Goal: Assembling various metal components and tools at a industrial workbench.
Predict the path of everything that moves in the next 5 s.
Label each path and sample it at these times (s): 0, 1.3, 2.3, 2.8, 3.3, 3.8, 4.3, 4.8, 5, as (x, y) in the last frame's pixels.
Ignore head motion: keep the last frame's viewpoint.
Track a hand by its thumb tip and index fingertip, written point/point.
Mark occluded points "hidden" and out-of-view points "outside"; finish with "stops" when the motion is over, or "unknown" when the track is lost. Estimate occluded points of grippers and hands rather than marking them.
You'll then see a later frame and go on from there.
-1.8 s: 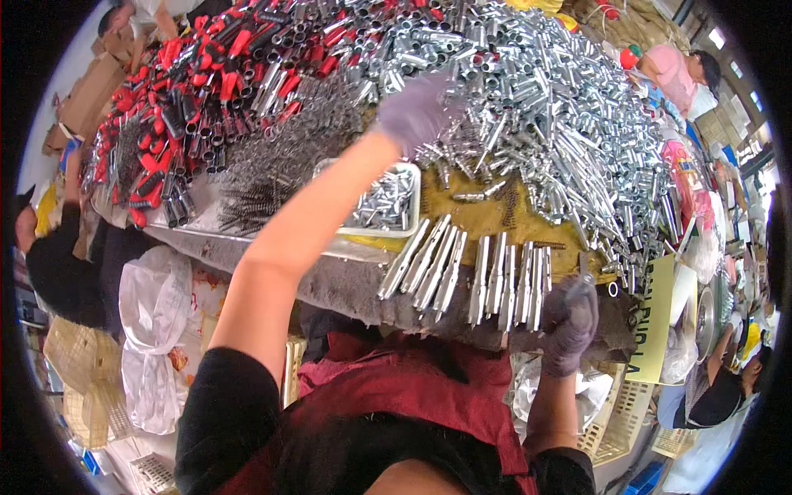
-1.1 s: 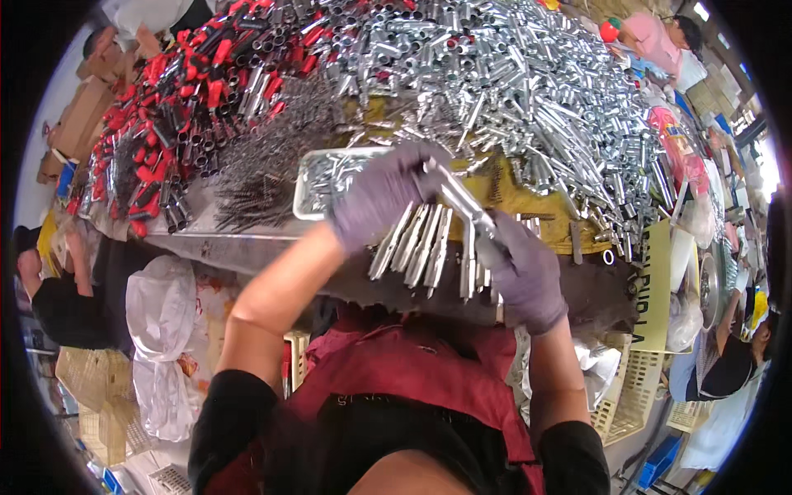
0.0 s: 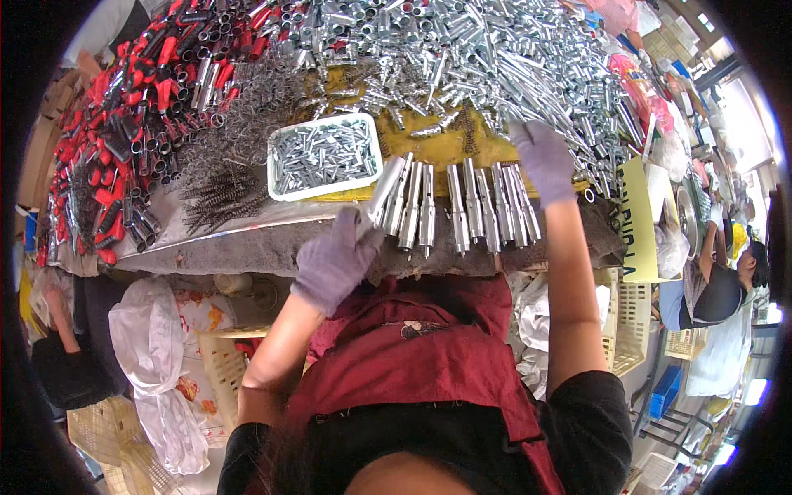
silver metal shaft: hidden (544, 165) (477, 182) (439, 193) (376, 223) (424, 228) hidden hidden hidden
silver metal sleeve tube: hidden hidden hidden (392, 184) (378, 191) (448, 188) (404, 180) hidden hidden
left hand: (383, 233)/(360, 219) (432, 275)/(421, 233) (368, 286)/(380, 232) (368, 172)/(407, 170) (384, 219)/(393, 209) (423, 245)/(409, 229) (418, 210)/(382, 189) (454, 232)/(472, 199) (462, 240)/(482, 188)
right hand: (510, 127)/(524, 141) (554, 163)/(525, 159) (450, 43)/(465, 39) (439, 206)/(438, 168) (360, 211)/(386, 192) (468, 136)/(464, 162) (557, 128)/(559, 114) (476, 227)/(453, 211) (485, 218)/(457, 206)

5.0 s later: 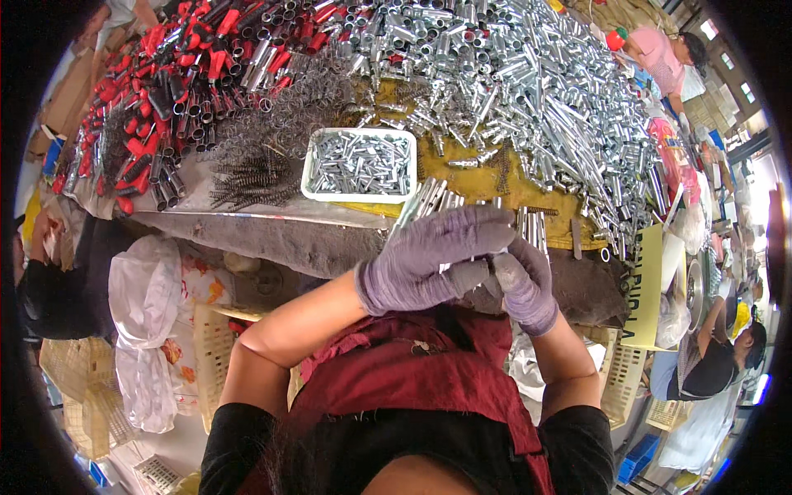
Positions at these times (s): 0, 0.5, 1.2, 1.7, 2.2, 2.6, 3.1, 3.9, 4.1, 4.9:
silver metal shaft: (497, 257) (589, 279) (526, 215) (465, 237) (487, 252) (450, 275) hidden hidden hidden hidden
silver metal sleeve tube: hidden hidden (522, 184) (516, 212) (510, 238) (469, 218) (462, 213) hidden hidden hidden
silver tube assembly: hidden hidden hidden hidden hidden (512, 231) (509, 253) (483, 216) (487, 215) hidden
left hand: (476, 276)/(505, 230) (512, 78)/(515, 65) (525, 190)/(523, 162) (479, 246)/(467, 182) (510, 257)/(495, 237) (473, 196)/(479, 211) (510, 257)/(500, 253) (476, 239)/(459, 203) (485, 247)/(476, 202) (550, 233)/(560, 206)
right hand: (501, 258)/(477, 241) (580, 285)/(584, 271) (518, 220)/(527, 194) (465, 209)/(467, 226) (525, 214)/(501, 226) (512, 239)/(488, 256) (519, 248)/(499, 251) (550, 154)/(553, 153) (558, 159)/(562, 143) (567, 251)/(524, 251)

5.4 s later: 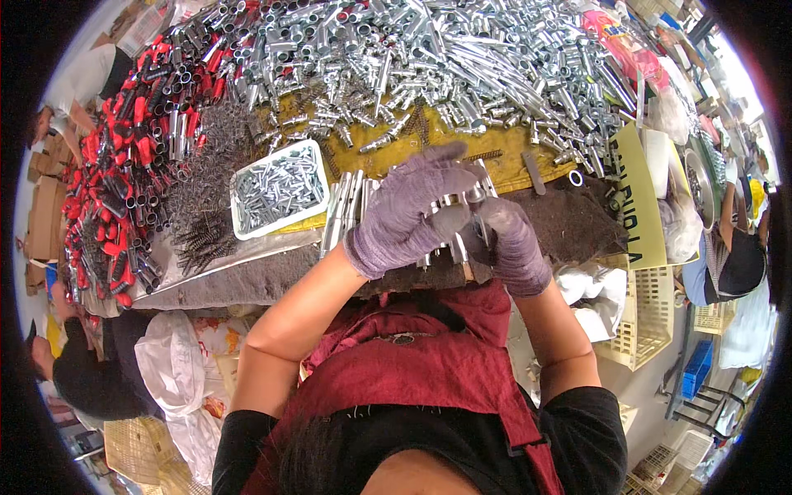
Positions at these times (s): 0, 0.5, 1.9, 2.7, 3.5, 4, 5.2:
silver tube assembly: hidden hidden (399, 189) (474, 190) (512, 205) (522, 205) (317, 178)
left hand: (464, 215)/(474, 184) (419, 159)/(396, 103) (382, 246)/(375, 204) (430, 224)/(437, 167) (484, 206)/(502, 176) (489, 120)/(492, 88) (314, 182)/(325, 180)
right hand: (490, 205)/(463, 225) (491, 137)/(496, 135) (419, 227)/(430, 208) (450, 203)/(451, 173) (524, 192)/(483, 181) (533, 201)/(496, 184) (316, 185)/(345, 159)

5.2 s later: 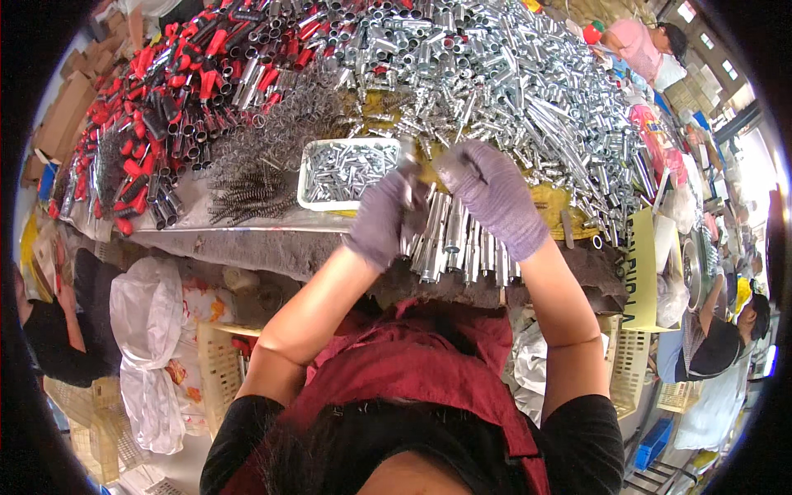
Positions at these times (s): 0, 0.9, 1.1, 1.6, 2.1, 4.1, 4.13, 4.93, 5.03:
silver tube assembly: (408, 173) (458, 215) stops
silver tube assembly: hidden hidden hidden (533, 196) (504, 216) (398, 173) (398, 171) (482, 228) (482, 228)
left hand: (414, 174)/(422, 177) (489, 272)/(498, 284) (502, 266)/(510, 277) (490, 155)/(495, 151) (498, 222)/(496, 188) (373, 147)/(409, 156) (373, 145)/(411, 155) (504, 292)/(508, 307) (509, 295)/(511, 309)
right hand: (435, 177)/(452, 166) (534, 133)/(529, 120) (531, 138)/(528, 126) (521, 202)/(519, 175) (524, 210)/(488, 230) (428, 174)/(428, 119) (431, 168)/(432, 113) (507, 168)/(521, 181) (533, 134)/(543, 143)

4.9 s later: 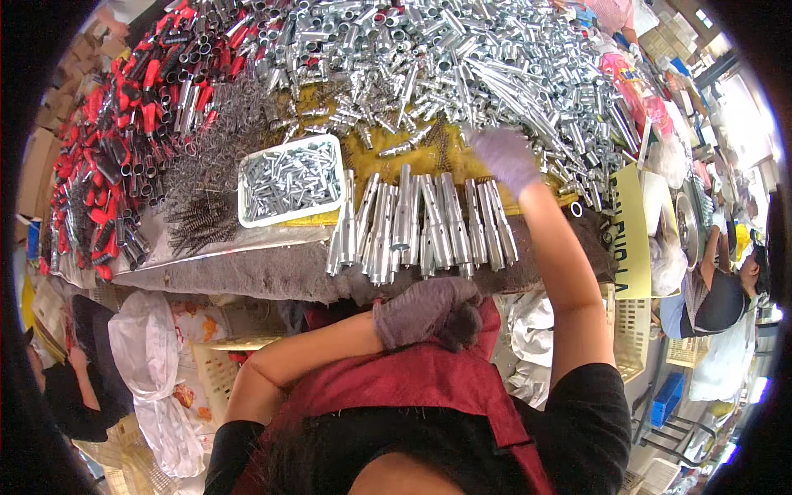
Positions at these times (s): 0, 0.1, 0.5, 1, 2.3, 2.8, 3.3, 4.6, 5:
silver metal shaft: hidden hidden hidden (465, 175) (439, 129) (394, 178) (343, 240) hidden hidden
silver metal sleeve tube: hidden hidden hidden hidden (352, 65) (390, 203) (309, 183) (396, 187) hidden
left hand: (468, 285)/(476, 298) (472, 289)/(479, 301) (431, 216)/(424, 170) (437, 185)/(445, 155) (355, 39)/(367, 48) (406, 230)/(400, 186) (339, 201)/(339, 178) (414, 280)/(423, 237) (437, 171)/(427, 129)
right hand: (461, 141)/(482, 153) (488, 99)/(502, 106) (493, 92)/(498, 84) (469, 172)/(457, 187) (441, 148)/(450, 119) (416, 199)/(413, 187) (352, 235)/(379, 179) (495, 100)/(506, 99) (554, 156)/(547, 138)

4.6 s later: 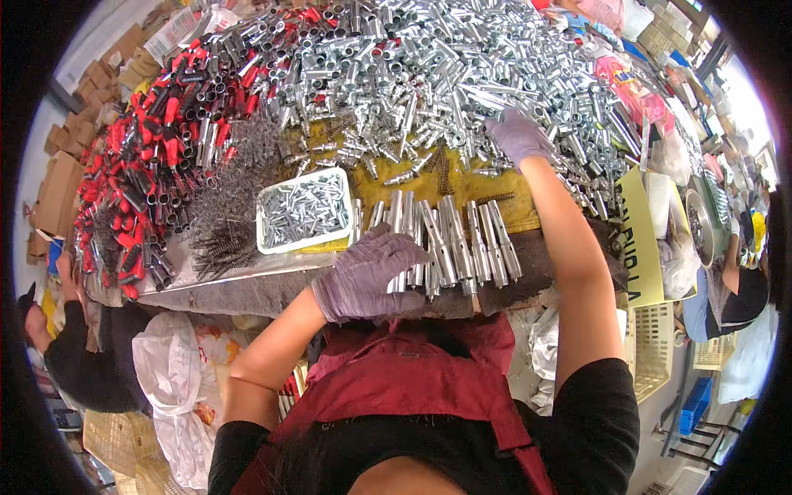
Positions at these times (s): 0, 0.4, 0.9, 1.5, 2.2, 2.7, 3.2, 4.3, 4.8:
silver metal shaft: hidden (546, 175) (454, 194) (476, 228) (563, 239) (394, 242) (260, 314) (381, 251) hidden
silver metal sleeve tube: hidden hidden hidden hidden hidden (343, 235) (234, 309) (385, 212) (380, 220)
left hand: (418, 298)/(425, 258) (432, 195)/(423, 157) (456, 205)/(445, 154) (445, 230)/(466, 174) (358, 72)/(352, 69) (338, 230)/(333, 215) (231, 285)/(238, 273) (394, 255)/(375, 231) (389, 266)/(378, 237)
right hand: (493, 122)/(504, 119) (547, 169)/(540, 153) (453, 218)/(444, 211) (458, 218)/(452, 206) (568, 237)/(557, 246) (392, 250)/(403, 242) (236, 330)/(205, 300) (436, 127)/(448, 131) (507, 105)/(510, 98)

